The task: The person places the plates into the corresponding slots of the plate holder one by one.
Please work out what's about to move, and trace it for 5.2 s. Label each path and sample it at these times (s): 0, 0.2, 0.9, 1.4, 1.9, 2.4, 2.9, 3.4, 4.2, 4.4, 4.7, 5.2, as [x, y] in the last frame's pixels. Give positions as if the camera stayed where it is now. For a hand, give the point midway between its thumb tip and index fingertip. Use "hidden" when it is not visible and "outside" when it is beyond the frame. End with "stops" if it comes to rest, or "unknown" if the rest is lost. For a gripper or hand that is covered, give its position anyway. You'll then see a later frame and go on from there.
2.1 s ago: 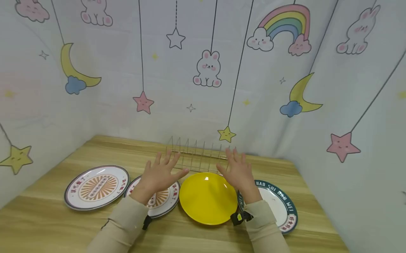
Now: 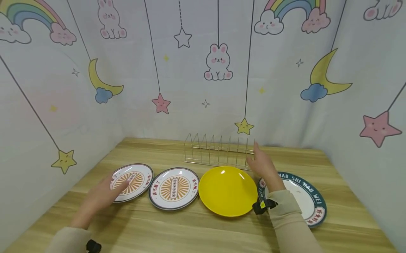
white plate with orange sunburst: [130, 182] [130, 182] [128, 183] [128, 181] [128, 178] [128, 167] [145, 149] [162, 138] [177, 135] [180, 135] [184, 140] [186, 139]
left hand: [121, 175] [119, 178] [111, 186] [107, 185] [105, 179] [108, 163] [125, 145] [146, 134] [165, 133] [170, 134] [174, 137] [178, 138]

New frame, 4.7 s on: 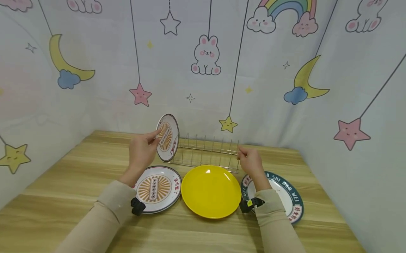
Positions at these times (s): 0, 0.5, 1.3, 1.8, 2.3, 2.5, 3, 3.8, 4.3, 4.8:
left hand: [157, 134] [161, 135] [161, 141] [154, 146] [146, 155] [143, 158] [138, 166] [134, 176] [135, 181] [136, 181]

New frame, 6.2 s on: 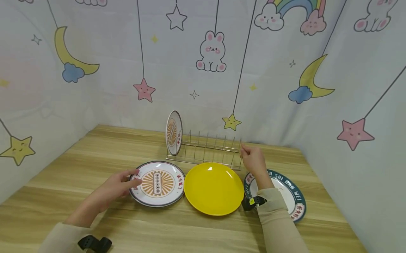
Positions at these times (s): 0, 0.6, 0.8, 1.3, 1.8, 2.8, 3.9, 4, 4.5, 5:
white plate with orange sunburst: [157, 183] [158, 184] [156, 184] [154, 182] [152, 180] [157, 177] [170, 158] [170, 157] [169, 151] [169, 146]
left hand: [138, 174] [139, 173] [138, 172] [135, 165] [135, 163] [141, 160] [155, 136] [155, 134] [155, 130] [156, 126]

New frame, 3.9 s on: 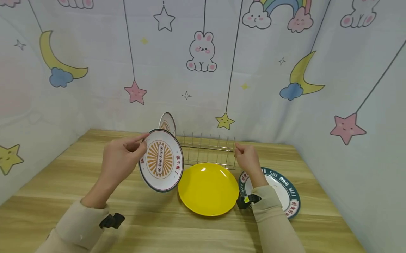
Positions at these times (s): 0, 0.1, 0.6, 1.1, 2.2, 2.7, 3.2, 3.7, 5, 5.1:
white plate with orange sunburst: [161, 160] [161, 159] [160, 153] [160, 148] [165, 142] [170, 144] [172, 141] [173, 137] stops
left hand: [145, 138] [145, 137] [145, 132] [146, 129] [154, 127] [162, 130] [164, 128] [165, 132] [170, 148] [170, 149]

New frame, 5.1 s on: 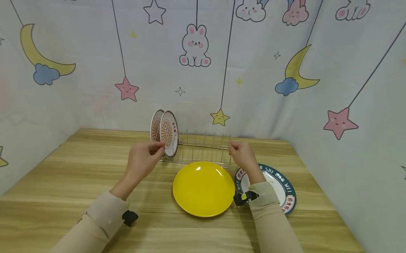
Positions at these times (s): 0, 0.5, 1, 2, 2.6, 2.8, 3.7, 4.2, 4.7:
left hand: [162, 147] [166, 159] [169, 165] [173, 177] [173, 184] [173, 187] [174, 198] [176, 197] [179, 192]

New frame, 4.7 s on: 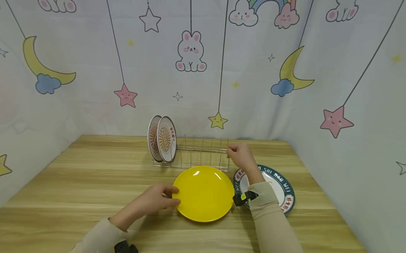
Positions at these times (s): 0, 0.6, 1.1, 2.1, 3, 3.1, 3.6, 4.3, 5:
yellow plate: [203, 194] [201, 192] [197, 189] [191, 191] [187, 189] [186, 188] [184, 185] [182, 177] [179, 170]
left hand: [178, 195] [177, 189] [172, 178] [169, 169] [168, 161] [167, 160] [166, 157] [164, 152] [159, 146]

